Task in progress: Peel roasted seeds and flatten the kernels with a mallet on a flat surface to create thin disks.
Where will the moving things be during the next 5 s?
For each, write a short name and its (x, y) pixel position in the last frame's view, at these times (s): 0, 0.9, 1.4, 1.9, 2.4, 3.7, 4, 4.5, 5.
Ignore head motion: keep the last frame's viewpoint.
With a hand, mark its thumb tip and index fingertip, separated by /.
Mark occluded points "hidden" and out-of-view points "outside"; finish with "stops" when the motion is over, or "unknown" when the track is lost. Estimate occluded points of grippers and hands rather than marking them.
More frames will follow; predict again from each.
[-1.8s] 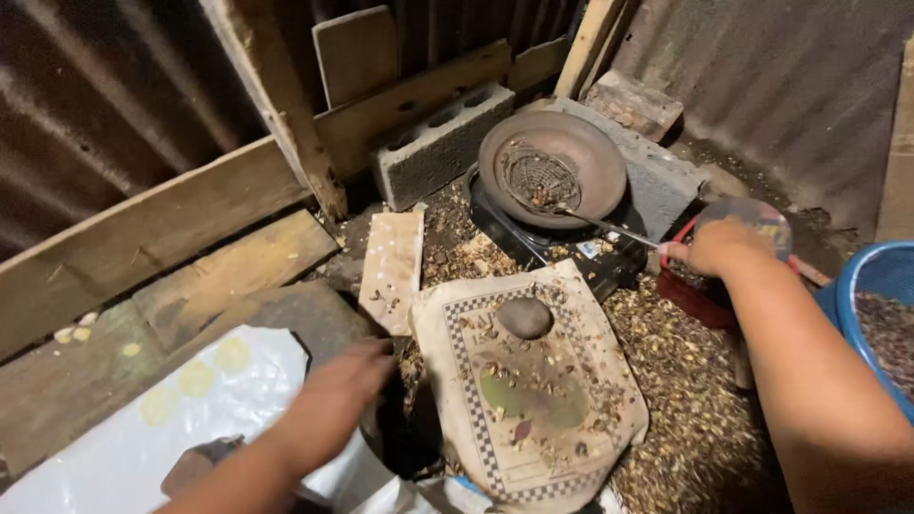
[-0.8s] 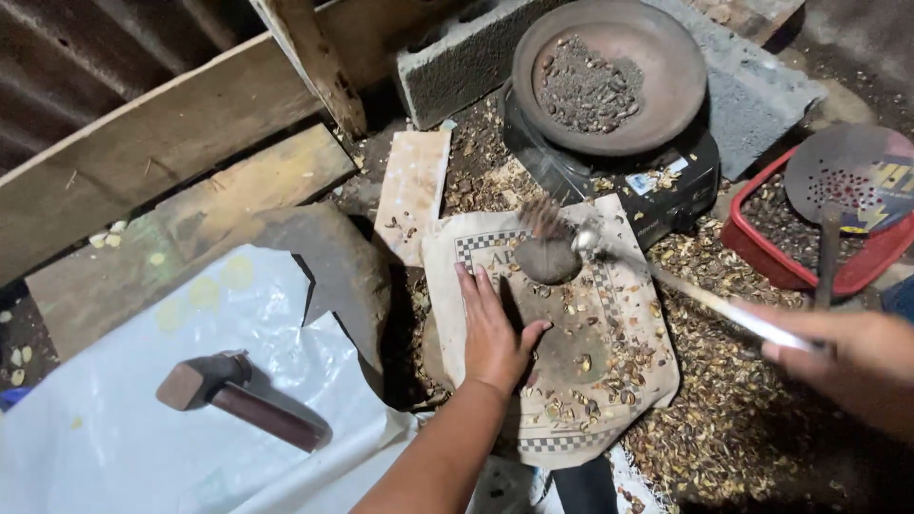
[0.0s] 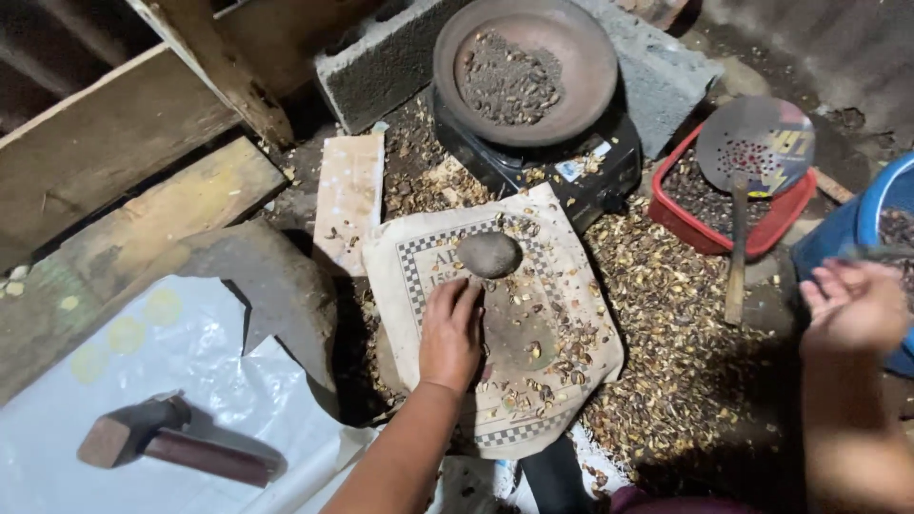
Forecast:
wire skimmer with long metal handle: (883, 254) (869, 172) (869, 172) (869, 172) (869, 172) hidden hidden hidden hidden
perforated spatula with wooden handle: (745, 177) (696, 3) (557, 45) (565, 79) (562, 27) (554, 88) stops
round grey stone: (488, 254) (488, 254) (488, 254) (488, 254) (488, 254) (493, 250) (505, 314) (506, 290) (482, 307)
left hand: (478, 313)/(474, 286) (475, 313)/(473, 292) (478, 316)/(476, 296) (477, 315)/(475, 296) (478, 318)/(476, 298) (488, 318)/(480, 315) (470, 318)/(467, 297) (475, 307)/(468, 301) (460, 316)/(455, 299)
right hand: (879, 277)/(856, 262) (703, 189)/(732, 138) (617, 147)/(615, 134) (634, 142)/(627, 136) (631, 146)/(629, 124) (484, 272)/(479, 234) (529, 317)/(490, 322) (499, 286)/(494, 270) (482, 316)/(470, 292)

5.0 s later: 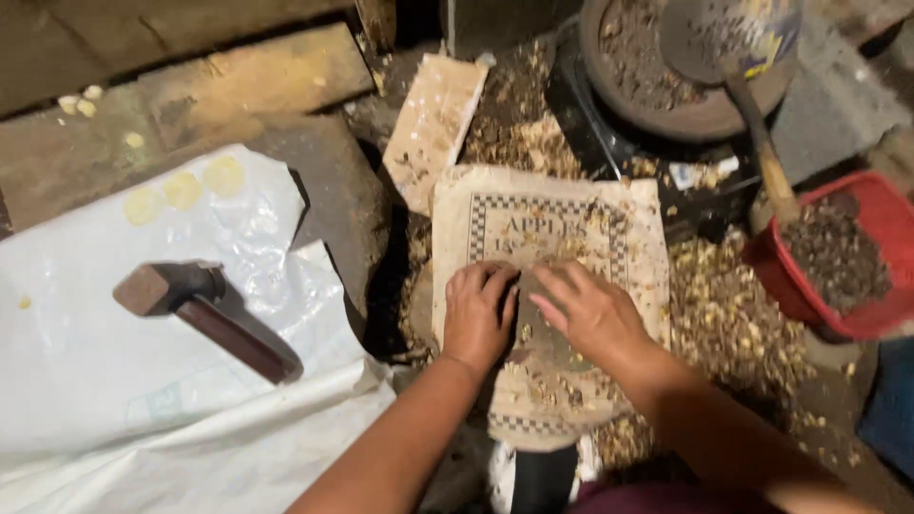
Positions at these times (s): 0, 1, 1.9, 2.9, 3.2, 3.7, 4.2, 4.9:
round grey stone: (543, 290) (538, 284) (543, 266) (546, 270) (534, 301) (543, 270) stops
left hand: (516, 292)/(515, 273) (514, 294)/(512, 268) (503, 293)/(499, 277) (500, 296)/(502, 281) (513, 295)/(505, 288) (497, 293)/(502, 275) (511, 287)/(503, 280) (515, 288)/(509, 266)
right hand: (542, 300)/(536, 271) (535, 298)/(536, 266) (534, 271)/(533, 242) (537, 270)/(536, 246) (533, 311)/(531, 281) (534, 271)/(532, 242) (539, 277)/(536, 248) (539, 279)/(539, 245)

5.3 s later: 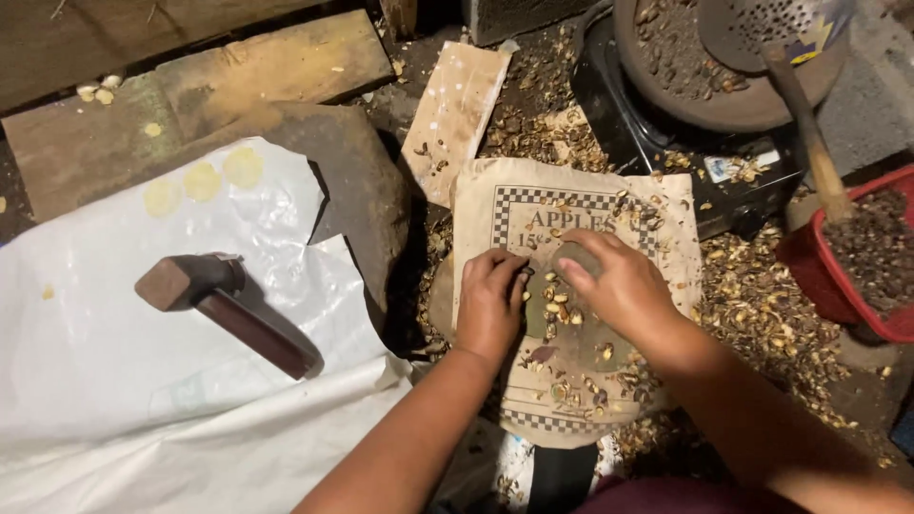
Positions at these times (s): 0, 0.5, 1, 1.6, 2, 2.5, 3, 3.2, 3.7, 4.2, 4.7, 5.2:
round grey stone: (574, 264) (538, 278) (559, 282) (556, 260) (614, 237) (654, 243) stops
left hand: (524, 279)/(527, 264) (516, 286)/(518, 264) (529, 280)/(521, 274) (525, 285)/(521, 272) (517, 279)/(521, 271) (491, 283)/(505, 260) (519, 497)/(510, 491) (455, 451)/(452, 429) (459, 495)/(459, 481) (527, 347)/(540, 345) (554, 346)/(552, 333) (557, 343)/(555, 340)
right hand: (562, 262)/(563, 235) (531, 287)/(523, 258) (549, 289)/(553, 262) (543, 265)/(541, 234) (601, 249)/(598, 216) (606, 302)/(606, 292) (550, 275)/(545, 277) (594, 274)/(592, 272) (612, 282)/(601, 271) (576, 333)/(581, 315) (585, 354)/(575, 345) (576, 349)/(567, 339)

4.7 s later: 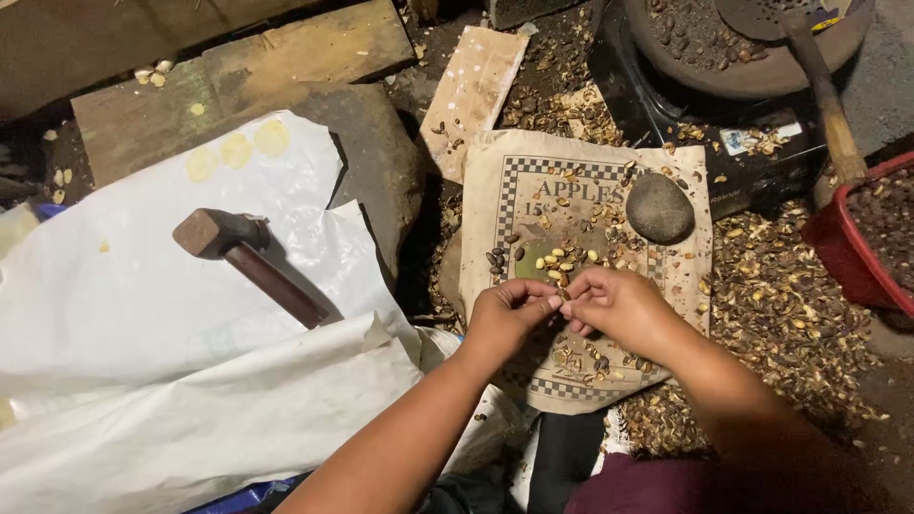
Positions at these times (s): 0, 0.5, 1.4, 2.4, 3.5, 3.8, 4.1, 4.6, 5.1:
handful of pale yellow seed kernels: (556, 264) (556, 264) (556, 264) (556, 264) (535, 326) hidden hidden hidden (524, 317)
left hand: (552, 303)/(551, 291) (553, 298)/(552, 296) (541, 318)/(551, 321) (550, 279)/(554, 274) (551, 336)/(540, 328) (537, 315)/(523, 334) (528, 282)/(521, 293) (536, 228)/(549, 219) (532, 291)/(549, 299)
right hand: (579, 308)/(572, 301) (572, 304)/(565, 296) (587, 267)/(595, 256) (612, 275)/(603, 270) (563, 246)/(551, 237) (590, 263)/(597, 253) (596, 246)/(607, 256) (626, 275)/(617, 271) (618, 266)/(613, 264)

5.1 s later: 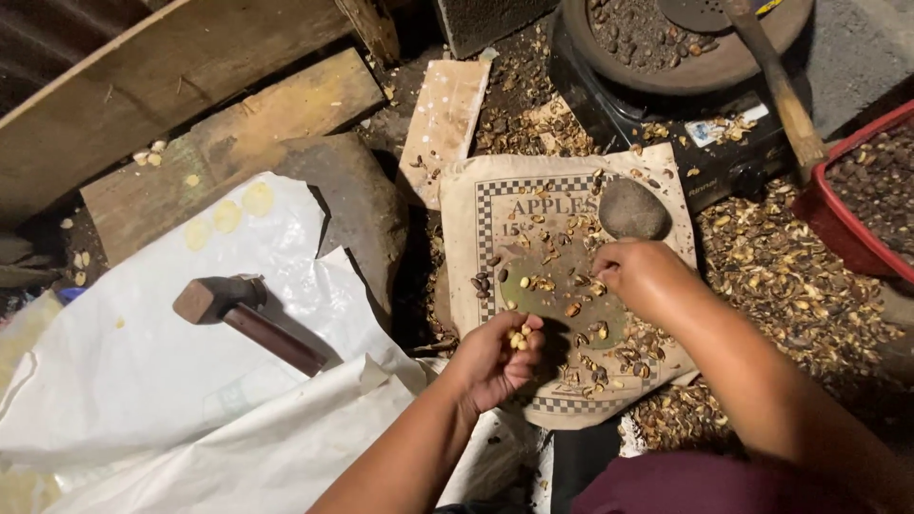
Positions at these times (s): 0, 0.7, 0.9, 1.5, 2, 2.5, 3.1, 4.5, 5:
mallet with dark brown handle: (243, 317) (243, 317) (243, 317) (243, 317) (243, 317) (236, 328) (200, 198) (262, 230) (249, 221)
handful of pale yellow seed kernels: (518, 338) (511, 335) (515, 332) (481, 326) (455, 269) (81, 320) (279, 229) hidden hidden
left hand: (521, 313)/(538, 320) (508, 307)/(527, 306) (509, 308)/(536, 293) (466, 303)/(488, 289) (453, 240)/(478, 226) (36, 302)/(75, 284) (286, 231)/(282, 229) (245, 268)/(234, 255) (237, 260)/(238, 254)
right hand: (603, 280)/(600, 278) (605, 270)/(582, 270) (593, 286)/(580, 281) (519, 291)/(517, 279) (641, 219)/(625, 199) (262, 351)/(276, 323) (235, 198)/(249, 203) (270, 244)/(315, 218) (261, 242)/(303, 227)

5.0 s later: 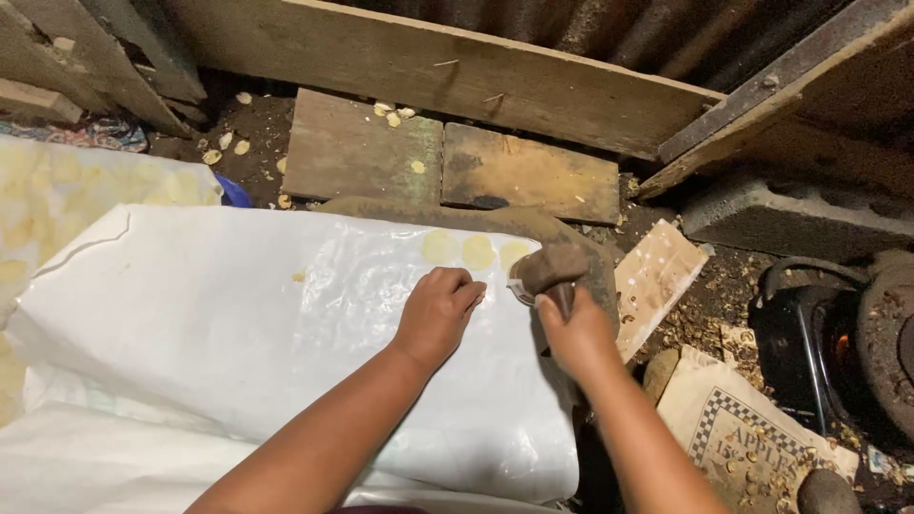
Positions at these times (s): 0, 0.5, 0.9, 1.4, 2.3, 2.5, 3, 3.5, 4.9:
mallet with dark brown handle: (553, 283) (611, 263) (518, 293) (718, 286) (503, 291) (517, 264) (571, 228) (476, 287) (468, 299)
left hand: (481, 297)/(482, 290) (493, 292)/(488, 285) (452, 299)/(457, 291) (485, 304)/(491, 273) (431, 295)/(438, 288) (429, 294)/(429, 290) (456, 292)/(446, 286) (406, 312)/(410, 300) (409, 298)/(414, 286)
right hand: (534, 303)/(561, 307) (595, 278)/(594, 305) (507, 315)/(535, 316) (673, 297)/(693, 262) (497, 307)/(536, 297) (513, 278)/(541, 282) (548, 246)/(548, 269) (469, 302)/(496, 306) (465, 317)/(497, 310)

